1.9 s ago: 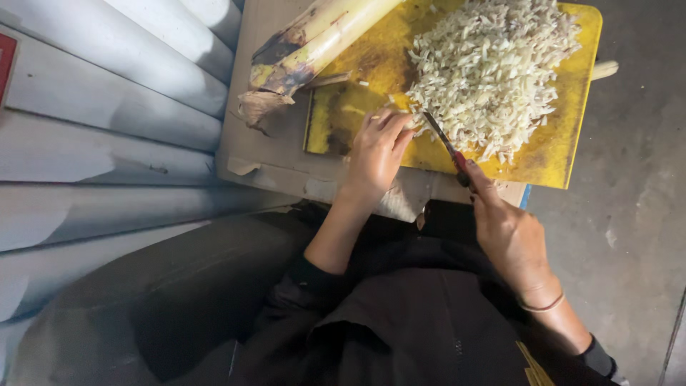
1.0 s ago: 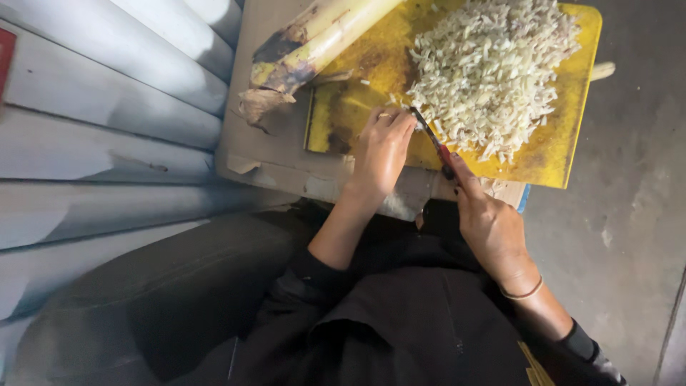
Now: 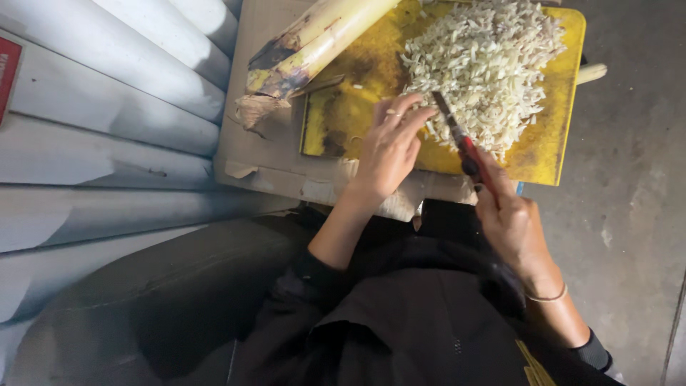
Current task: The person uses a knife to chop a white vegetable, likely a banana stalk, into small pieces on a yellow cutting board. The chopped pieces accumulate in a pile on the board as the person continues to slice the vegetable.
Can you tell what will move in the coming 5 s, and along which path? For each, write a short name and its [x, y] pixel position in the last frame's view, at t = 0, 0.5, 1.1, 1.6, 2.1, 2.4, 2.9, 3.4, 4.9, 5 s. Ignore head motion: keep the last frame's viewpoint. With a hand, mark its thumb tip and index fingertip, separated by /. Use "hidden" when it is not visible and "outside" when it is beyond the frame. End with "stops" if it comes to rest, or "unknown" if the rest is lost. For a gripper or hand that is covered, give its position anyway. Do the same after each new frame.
red-handled utility knife: [465, 145] [478, 153] [461, 163] [478, 150] [465, 147] [489, 142] [497, 128] [488, 127] [494, 113] [491, 118]
left hand: [413, 132]/[429, 111] [424, 129]/[422, 119] [429, 131]/[430, 130] [423, 125]/[414, 106] [439, 129]/[435, 122] [434, 113]/[428, 80] [435, 94]/[437, 65] [440, 102]/[446, 86] [429, 15]/outside [423, 13]/outside
right hand: [485, 192]/[485, 149] [494, 197]/[496, 158] [482, 207]/[479, 168] [498, 193]/[497, 155] [484, 187]/[476, 148] [503, 185]/[508, 147] [514, 174]/[515, 130] [503, 165]/[501, 129] [511, 153]/[510, 116] [509, 157]/[507, 122]

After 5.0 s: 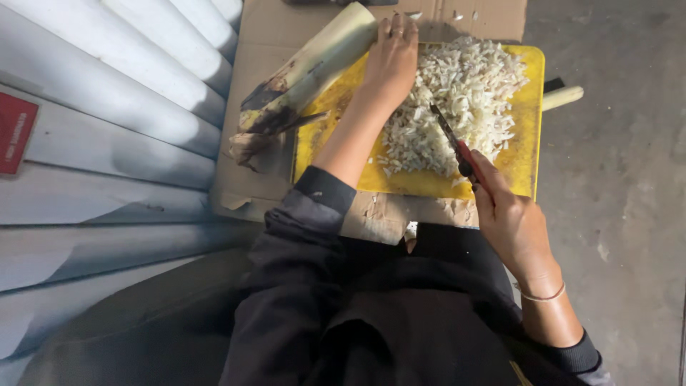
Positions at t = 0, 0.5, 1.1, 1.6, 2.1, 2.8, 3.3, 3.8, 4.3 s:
red-handled utility knife: [461, 150] [436, 153] [416, 157] [441, 163] [373, 172] [477, 158] [492, 212] [500, 151] [479, 155]
left hand: [398, 52]/[409, 21] [376, 72]/[388, 72] [350, 91]/[354, 81] [355, 135]/[363, 116] [318, 126]/[330, 105] [437, 169]/[412, 91] [428, 162]/[418, 107] [429, 126]/[429, 104] [432, 136]/[430, 104]
right hand: [480, 186]/[476, 154] [461, 193]/[454, 156] [439, 193]/[426, 161] [464, 195]/[453, 163] [405, 200]/[388, 170] [492, 203]/[496, 167] [528, 241]/[519, 218] [530, 178]/[526, 156] [500, 198]/[499, 162]

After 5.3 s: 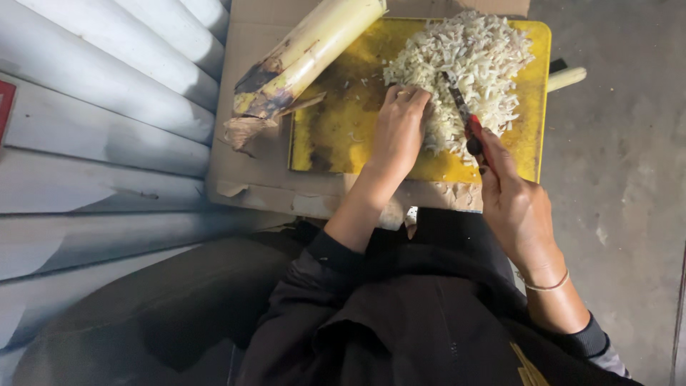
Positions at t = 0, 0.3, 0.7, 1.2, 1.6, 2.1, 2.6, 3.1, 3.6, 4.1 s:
red-handled utility knife: [473, 123] [456, 128] [470, 123] [456, 125] [449, 132] [448, 139] [458, 131] [448, 139] [442, 145] [450, 128]
left hand: [419, 109]/[428, 98] [431, 107]/[431, 106] [421, 111]/[429, 98] [424, 105]/[426, 100] [420, 111]/[423, 101] [412, 115]/[413, 106] [406, 117]/[412, 97] [415, 118]/[416, 110] [408, 120]/[409, 110] [400, 118]/[401, 110]
right hand: [489, 169]/[486, 127] [469, 169]/[464, 127] [490, 166]/[484, 123] [473, 159]/[466, 127] [463, 171]/[458, 134] [471, 182]/[461, 141] [479, 172]/[468, 132] [463, 180]/[459, 143] [461, 183]/[453, 146] [471, 171]/[465, 131]

